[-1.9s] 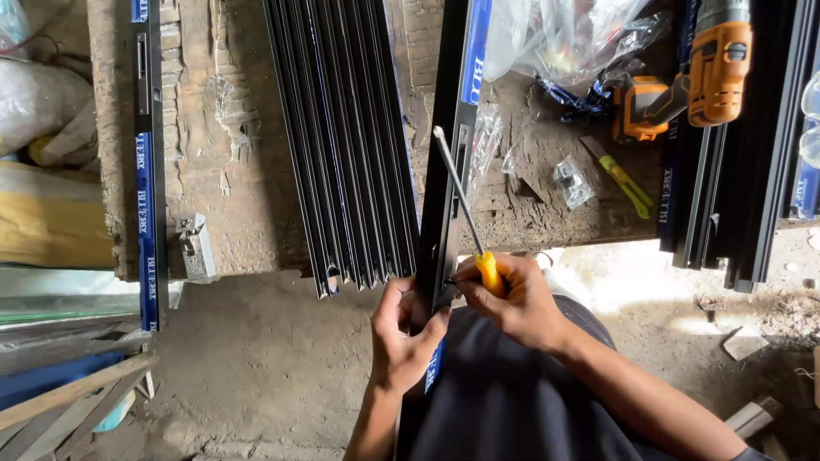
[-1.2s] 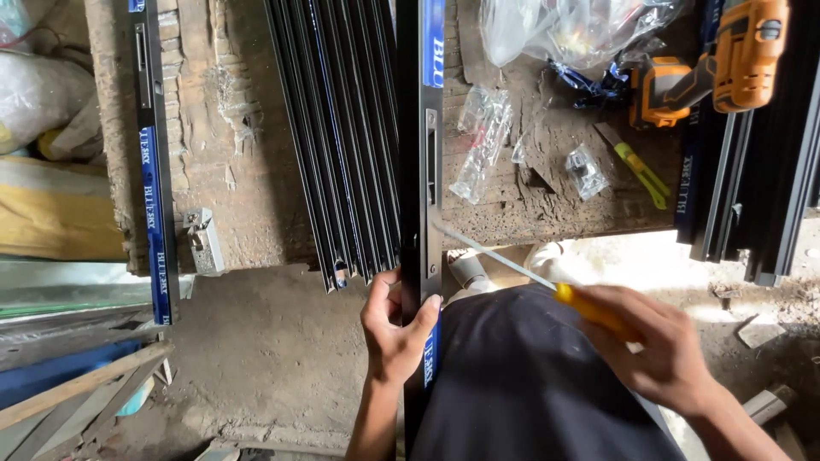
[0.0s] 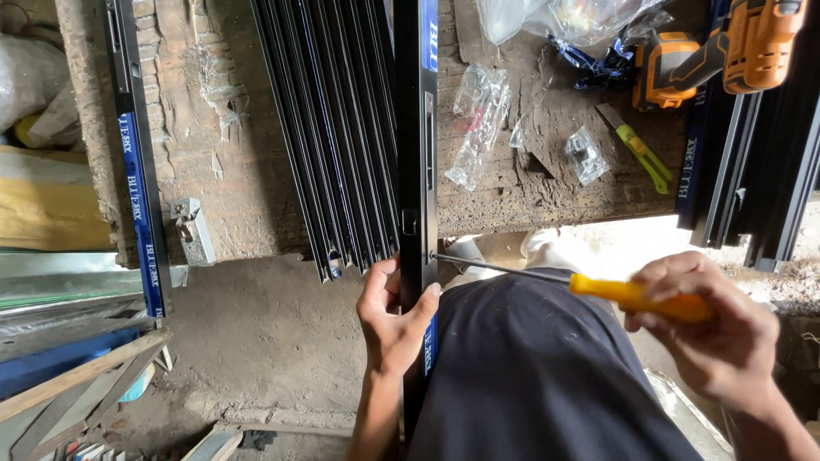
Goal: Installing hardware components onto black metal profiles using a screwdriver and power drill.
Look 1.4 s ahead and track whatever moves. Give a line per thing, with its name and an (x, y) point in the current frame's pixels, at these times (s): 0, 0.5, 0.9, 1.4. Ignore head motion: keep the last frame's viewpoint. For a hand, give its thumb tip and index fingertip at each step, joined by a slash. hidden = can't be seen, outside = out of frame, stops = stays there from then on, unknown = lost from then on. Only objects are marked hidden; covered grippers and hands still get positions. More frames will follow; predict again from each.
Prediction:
yellow-handled screwdriver: (569, 282) (561, 269) (562, 279) (554, 295)
right hand: (644, 322)/(647, 300) (649, 290)/(632, 265) (663, 313)/(628, 271) (653, 293)/(632, 285)

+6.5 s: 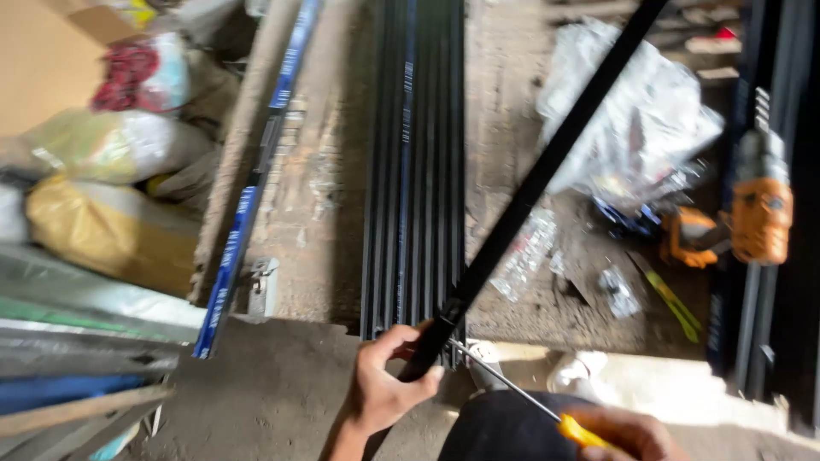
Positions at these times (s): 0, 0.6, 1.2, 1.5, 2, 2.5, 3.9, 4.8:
yellow-handled screwdriver: (551, 415) (552, 408) (550, 414) (561, 413) (531, 376) (346, 323) (461, 374) (564, 320)
black metal profile with latch: (512, 218) (499, 216) (488, 221) (475, 230) (395, 220) (332, 249) (253, 148) (268, 161)
left hand: (440, 371)/(434, 342) (441, 373)/(432, 352) (444, 380)/(435, 356) (447, 395)/(441, 372) (404, 367)/(395, 342) (256, 384)/(262, 339) (251, 235)/(234, 235) (450, 314)/(428, 290)
right hand: (586, 452)/(576, 413) (577, 439)/(579, 405) (570, 428)/(564, 423) (595, 405)/(581, 420) (549, 398)/(546, 378) (308, 317)/(313, 308) (422, 384)/(428, 385) (566, 340)/(575, 324)

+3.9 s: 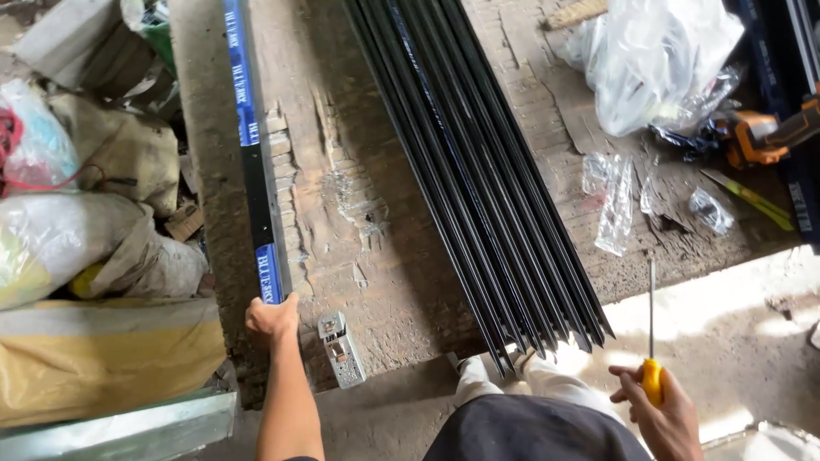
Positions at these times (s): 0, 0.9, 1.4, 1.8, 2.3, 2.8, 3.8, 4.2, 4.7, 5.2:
yellow-handled screwdriver: (651, 348) (687, 253) (746, 187) (709, 181) stops
black metal profile with latch: (256, 192) (307, 200) stops
black metal profile with blue tape: (525, 173) (525, 173) (520, 149) (503, 161) (539, 202) (536, 237) (549, 204) stops
small clear hardware bag: (711, 211) (711, 211) (711, 211) (711, 211) (711, 211) (711, 211) (754, 217) (757, 214) (730, 235) (701, 258)
left hand: (292, 296)/(270, 304) (600, 293)/(569, 278) (601, 290)/(587, 270) (588, 299)/(571, 286) (638, 368)/(611, 337) (630, 405)/(610, 379) (805, 207)/(774, 205) (803, 210)/(804, 200) (752, 238)/(752, 235) (729, 250)/(719, 242)
right hand: (624, 377)/(621, 375) (709, 272)/(705, 253) (773, 216)/(772, 186) (758, 196)/(747, 186) (709, 224)/(688, 221) (794, 245)/(781, 242) (786, 205)/(791, 210) (791, 208)/(795, 217) (772, 230)/(769, 234) (728, 247)/(723, 250)

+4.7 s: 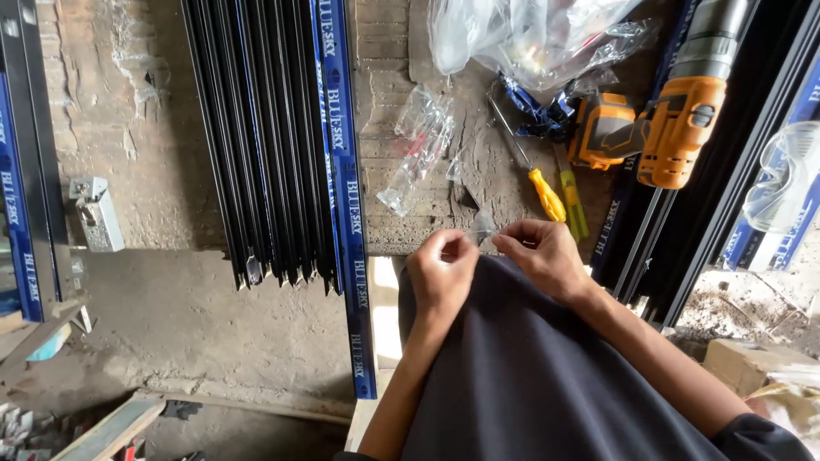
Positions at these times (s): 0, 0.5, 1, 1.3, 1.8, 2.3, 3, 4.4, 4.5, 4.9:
small clear hardware bag: (483, 228) (451, 240) (431, 223) (423, 229) (450, 225) (410, 231) (406, 248) (422, 249) (427, 251) (462, 261)
small black latch plate: hidden hidden (456, 206) (449, 227) (467, 235) hidden hidden hidden hidden hidden
left hand: (465, 241)/(465, 239) (441, 245)/(435, 234) (429, 229)/(421, 216) (435, 233)/(422, 213) (452, 243)/(446, 226) (401, 240)/(387, 221) (396, 257)/(382, 240) (413, 253)/(416, 234) (434, 264)/(431, 250) (456, 274)/(456, 274)
right hand: (497, 240)/(497, 243) (466, 239)/(465, 240) (472, 216)/(469, 205) (471, 239)/(464, 229) (467, 238)/(465, 231) (466, 226)/(460, 213) (430, 218)/(434, 223) (438, 253)/(424, 258) (443, 254)/(431, 254) (475, 275)/(475, 274)

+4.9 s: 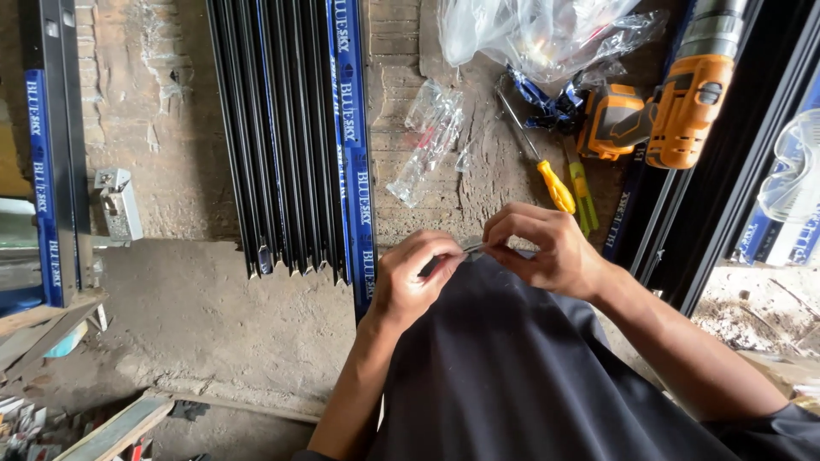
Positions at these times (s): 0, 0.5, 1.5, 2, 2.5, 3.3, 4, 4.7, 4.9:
black metal profile with blue tape: (351, 118) (351, 118) (352, 96) (358, 94) (365, 112) (372, 112) (366, 108) (366, 119) (365, 118)
yellow-green utility knife: (582, 190) (582, 190) (582, 190) (578, 180) (595, 190) (538, 184) (478, 173) (396, 136) (397, 138)
small clear hardware bag: (471, 248) (479, 256) (491, 87) stops
left hand: (464, 251)/(465, 250) (464, 252)/(462, 254) (391, 224)/(367, 200) (382, 214)/(358, 208) (386, 263)/(386, 283) (383, 147)/(382, 147) (379, 145)/(380, 145) (378, 143)/(374, 143) (376, 144)/(374, 142)
right hand: (483, 251)/(483, 250) (487, 249)/(479, 239) (521, 159)/(515, 154) (581, 212)/(595, 186) (604, 212)/(603, 210) (542, 201)/(547, 193) (491, 188)/(488, 181) (418, 146)/(394, 133) (418, 143)/(393, 132)

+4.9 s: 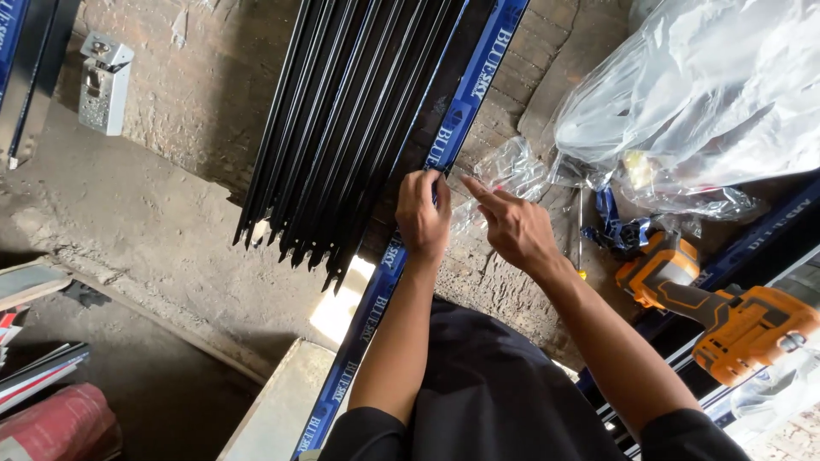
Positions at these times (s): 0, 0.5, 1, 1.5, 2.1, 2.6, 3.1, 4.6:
black metal profile with blue tape: (443, 143) (444, 144) (444, 141) (443, 143) (442, 141) (442, 147) (417, 193) (411, 221)
yellow-green utility knife: (466, 183) (462, 180) (458, 175) (444, 172) (458, 127) (458, 123) (468, 131) (399, 292)
left hand: (441, 177)/(441, 176) (431, 177)/(432, 176) (424, 177)/(426, 176) (418, 183)/(421, 179) (407, 187)/(417, 189) (409, 187)/(418, 189) (366, 309)/(360, 321) (374, 355)/(378, 360)
right hand: (487, 203)/(466, 177) (484, 200)/(461, 175) (482, 196)/(458, 172) (468, 190)/(444, 167) (428, 169)/(470, 108) (421, 172)/(470, 97) (438, 165)/(484, 108) (407, 297)/(405, 284)

